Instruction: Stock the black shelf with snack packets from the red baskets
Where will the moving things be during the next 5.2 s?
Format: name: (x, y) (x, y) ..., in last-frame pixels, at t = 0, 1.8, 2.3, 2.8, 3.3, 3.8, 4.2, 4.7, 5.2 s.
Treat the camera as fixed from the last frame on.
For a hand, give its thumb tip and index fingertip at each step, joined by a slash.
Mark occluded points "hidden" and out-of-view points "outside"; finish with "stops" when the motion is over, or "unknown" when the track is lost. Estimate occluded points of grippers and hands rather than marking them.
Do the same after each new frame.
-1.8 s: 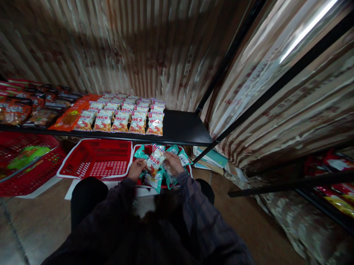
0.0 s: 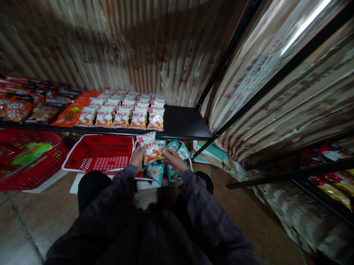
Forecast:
white and orange snack packet with striped edges: (150, 149) (153, 153) (153, 152) (154, 151) (152, 149) (152, 151) (152, 151) (152, 152) (152, 159)
left hand: (147, 144)/(148, 145) (146, 140)/(143, 142) (146, 139)/(143, 141) (146, 140)/(144, 142) (143, 140)/(142, 139) (142, 139)/(141, 140) (139, 141)/(139, 142) (141, 143)/(141, 143) (147, 146)/(145, 146)
right hand: (163, 151)/(162, 150) (165, 157)/(169, 160) (164, 157)/(167, 158) (163, 159)/(166, 160) (166, 160)/(163, 160) (166, 162)/(160, 162) (168, 162)/(163, 162) (167, 158)/(168, 157) (167, 158)/(168, 159)

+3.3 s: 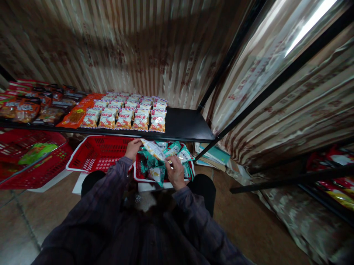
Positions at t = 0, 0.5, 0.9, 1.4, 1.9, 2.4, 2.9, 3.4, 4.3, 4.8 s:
white and orange snack packet with striped edges: (154, 150) (154, 152) (153, 153) (154, 154) (154, 161) (156, 159) (157, 157) (154, 156) (162, 153) (162, 144)
left hand: (145, 142)/(144, 141) (144, 141)/(143, 142) (141, 143)/(141, 143) (143, 144)/(143, 144) (149, 147)/(147, 148) (149, 145)/(146, 148) (149, 149)/(147, 149) (149, 148)/(147, 148) (161, 156)/(157, 152) (161, 148)/(158, 144)
right hand: (167, 162)/(165, 162) (167, 163)/(162, 163) (169, 163)/(165, 164) (168, 159)/(169, 159) (168, 160)/(169, 160) (172, 158)/(171, 159) (171, 160)/(175, 154) (157, 170)/(158, 156) (169, 158)/(167, 156) (166, 148)/(167, 145)

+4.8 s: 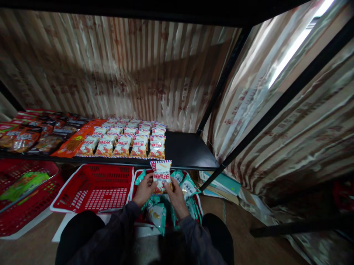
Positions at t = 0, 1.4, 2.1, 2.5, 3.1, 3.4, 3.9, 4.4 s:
white and orange snack packet with striped edges: (161, 176) (158, 151) (158, 151) (158, 151) (159, 150) stops
left hand: (159, 182)/(156, 175) (153, 158)/(152, 148) (154, 158)/(153, 148) (154, 157)/(153, 147) (154, 157)/(153, 146) (156, 157)/(153, 146) stops
right hand: (165, 182)/(166, 176) (160, 156)/(163, 152) (160, 155)/(163, 151) (159, 155)/(163, 151) (159, 149)/(166, 143) (160, 149)/(164, 143) stops

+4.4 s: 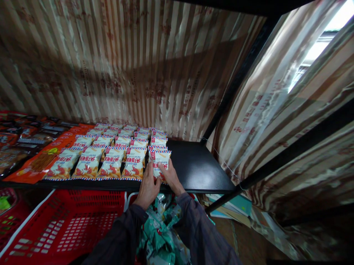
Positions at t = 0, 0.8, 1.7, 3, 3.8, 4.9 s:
right hand: (160, 163)/(163, 155) (178, 152)/(172, 149) (172, 132)/(164, 134) (162, 167)/(166, 158) (163, 164)/(166, 157) (162, 168)/(171, 159)

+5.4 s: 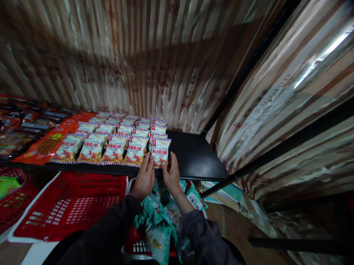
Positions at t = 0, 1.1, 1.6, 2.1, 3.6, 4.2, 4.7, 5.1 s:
left hand: (152, 170)/(155, 157) (152, 177)/(156, 163) (151, 180)/(155, 167) (151, 179)/(154, 165) (157, 165)/(159, 153) stops
right hand: (165, 163)/(171, 153) (162, 166)/(170, 155) (161, 169)/(168, 157) (160, 170)/(166, 157) (163, 163)/(165, 152) (163, 147)/(167, 140) (163, 145)/(162, 143) (163, 145)/(162, 145)

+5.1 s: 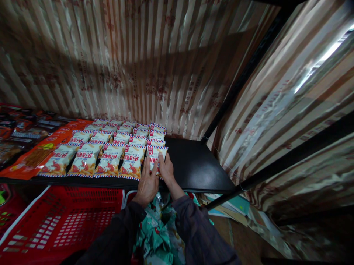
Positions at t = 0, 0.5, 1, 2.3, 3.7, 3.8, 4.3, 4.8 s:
left hand: (155, 176)/(158, 161) (154, 176)/(156, 160) (146, 174)/(150, 160) (138, 171)/(138, 158) (113, 169)/(115, 157) (116, 169)/(115, 156) (118, 169)/(116, 155) (115, 166)/(108, 154)
right hand: (161, 154)/(161, 153) (161, 156)/(167, 150) (155, 164)/(155, 153) (149, 165)/(152, 154) stops

